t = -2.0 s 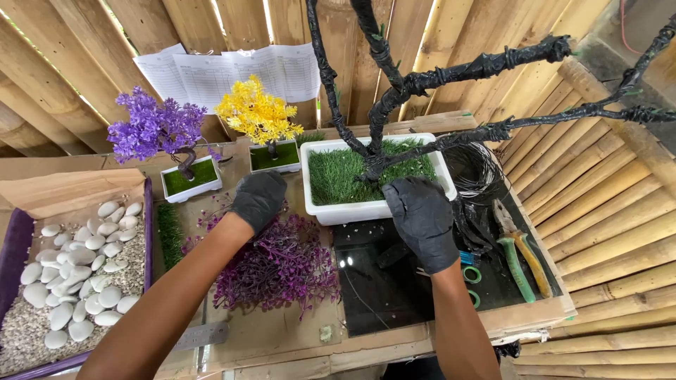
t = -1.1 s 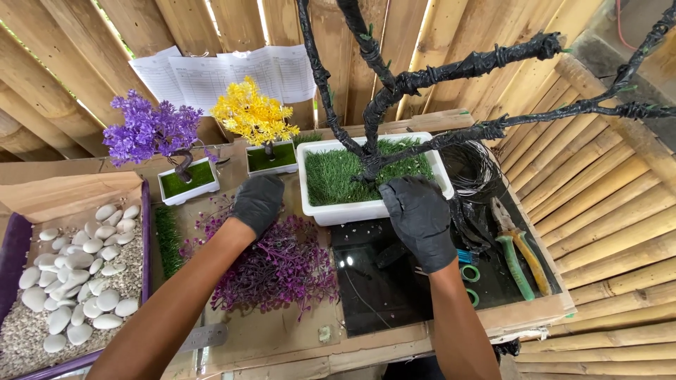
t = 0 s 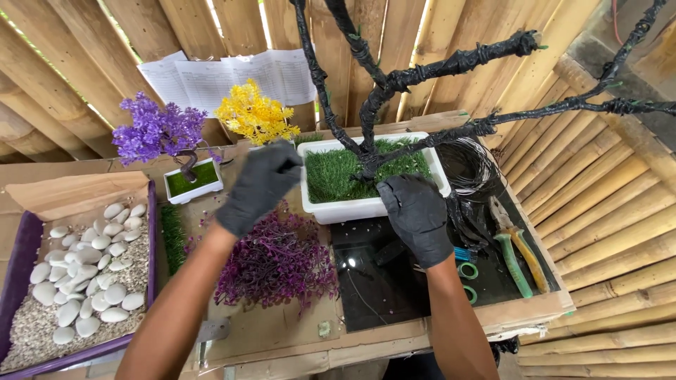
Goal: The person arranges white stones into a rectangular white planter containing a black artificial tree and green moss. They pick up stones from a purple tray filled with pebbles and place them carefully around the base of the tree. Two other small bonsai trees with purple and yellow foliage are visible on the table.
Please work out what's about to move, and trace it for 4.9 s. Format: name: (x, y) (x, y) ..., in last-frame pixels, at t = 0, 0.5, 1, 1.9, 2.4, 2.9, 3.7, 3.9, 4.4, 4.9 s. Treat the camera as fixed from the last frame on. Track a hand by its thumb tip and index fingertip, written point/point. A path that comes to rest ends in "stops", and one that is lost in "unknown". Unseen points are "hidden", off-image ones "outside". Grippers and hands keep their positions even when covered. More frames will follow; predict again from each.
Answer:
left hand: (305, 174)/(303, 167) (268, 145)/(269, 140) (107, 79)/(113, 71) (154, 84)/(140, 73) (150, 81)/(132, 68) (151, 86)/(131, 72) (138, 83)/(121, 64) (134, 83)/(120, 66) (154, 77)/(160, 88) (174, 85)/(167, 53)

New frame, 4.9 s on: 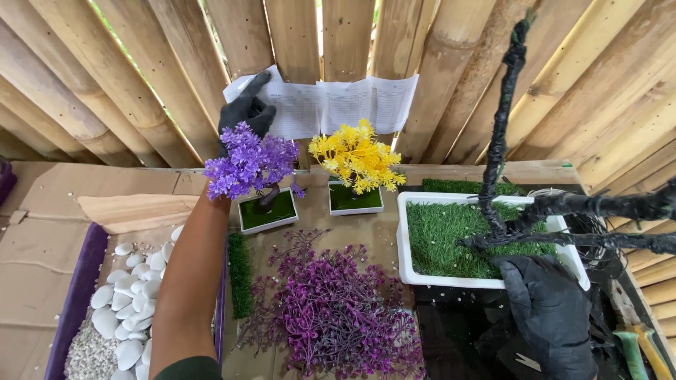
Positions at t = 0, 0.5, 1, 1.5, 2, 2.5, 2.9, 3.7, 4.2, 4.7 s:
left hand: (269, 108)/(267, 73) (273, 95)/(271, 83) (277, 102)/(276, 93) (263, 113)/(267, 97) (198, 185)/(198, 176) (183, 267)/(181, 250) (182, 260)/(174, 256) (162, 248)/(150, 249) (84, 251)/(95, 260) (135, 263)/(129, 267)
right hand: (509, 271)/(498, 258) (509, 267)/(497, 257) (510, 268)/(501, 255) (508, 267)/(498, 258) (509, 271)/(502, 263) (513, 274)/(504, 267) (513, 273)/(508, 268) (519, 273)/(514, 269) (518, 272)/(518, 271) (517, 270)/(512, 266)

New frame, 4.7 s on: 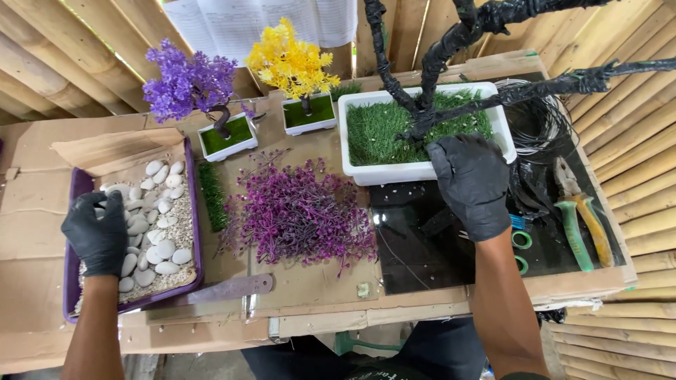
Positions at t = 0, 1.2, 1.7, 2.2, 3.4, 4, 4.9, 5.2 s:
tan oval stone: hidden hidden (379, 161) (407, 150) stops
oblong off-white stone: hidden hidden hidden (382, 138) (366, 153) stops
left hand: (111, 192)/(107, 197) (392, 111)/(392, 112) (390, 110)/(391, 104) (401, 155)/(398, 128) (358, 131)/(346, 103) (363, 123)/(345, 91) (370, 124)/(354, 95) (388, 122)/(374, 93)

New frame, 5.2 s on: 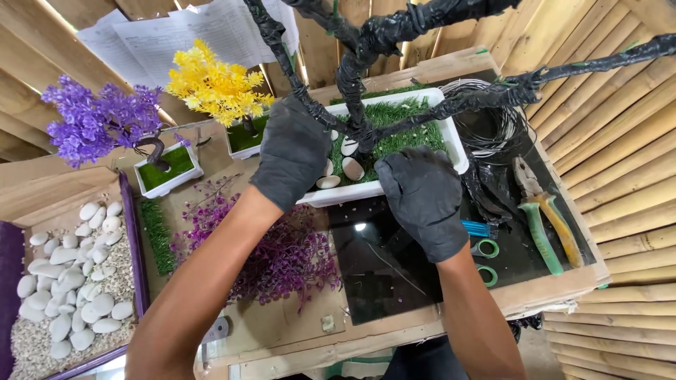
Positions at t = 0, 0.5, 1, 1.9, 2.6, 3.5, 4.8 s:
left hand: (335, 137)/(316, 109) (341, 121)/(319, 93) (342, 173)/(343, 118) (341, 130)/(329, 86) (320, 132)/(315, 103) (306, 162)/(295, 145) (300, 160)/(288, 125)

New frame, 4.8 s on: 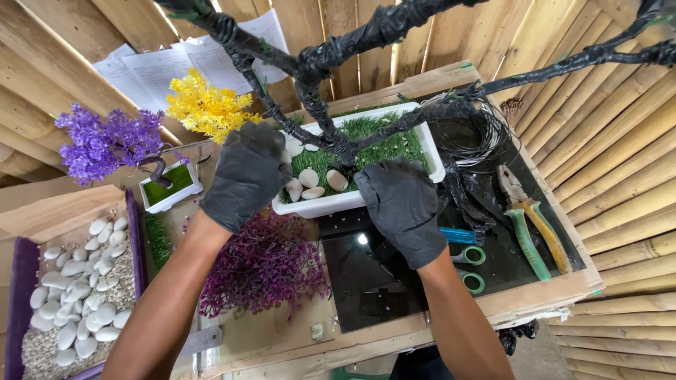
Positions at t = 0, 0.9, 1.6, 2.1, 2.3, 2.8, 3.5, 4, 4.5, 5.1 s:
round white stone: (308, 177) (308, 177) (308, 177) (308, 177) (308, 177) (309, 176) (309, 173) (308, 174) (308, 171) (304, 164)
flat oval white stone: (313, 193) (313, 193) (313, 193) (313, 193) (313, 193) (311, 194) hidden hidden hidden (299, 195)
left hand: (290, 172)/(278, 140) (301, 170)/(286, 158) (301, 191)/(295, 164) (299, 188)/(290, 154) (301, 193)/(294, 156) (327, 209)/(322, 187) (305, 216)/(310, 190) (306, 215)/(308, 186) (303, 221)/(304, 187) (300, 215)/(311, 171)

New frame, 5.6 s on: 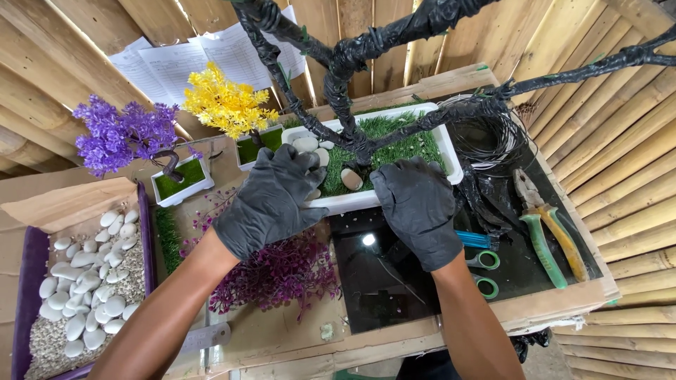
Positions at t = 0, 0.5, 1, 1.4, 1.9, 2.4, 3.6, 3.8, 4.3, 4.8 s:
tan oval stone: (352, 179) (355, 181) (343, 177) (334, 174) hidden hidden (321, 177) stops
left hand: (321, 217)/(322, 178) (352, 232)/(352, 178) (359, 222)/(360, 186) (332, 209)/(334, 183) (333, 219)/(334, 188) (331, 217)/(337, 175) (134, 289)/(109, 260) (123, 287)/(90, 254) (109, 244)/(98, 213) (116, 235)/(116, 216)
right hand: (375, 187)/(380, 174) (374, 183)/(381, 175) (375, 181)/(381, 175) (375, 179)/(382, 179) (376, 180)/(383, 180) (375, 178)/(383, 178) (371, 177)/(375, 177) (368, 180)/(370, 175) (369, 177)/(373, 174) (372, 174)/(377, 174)

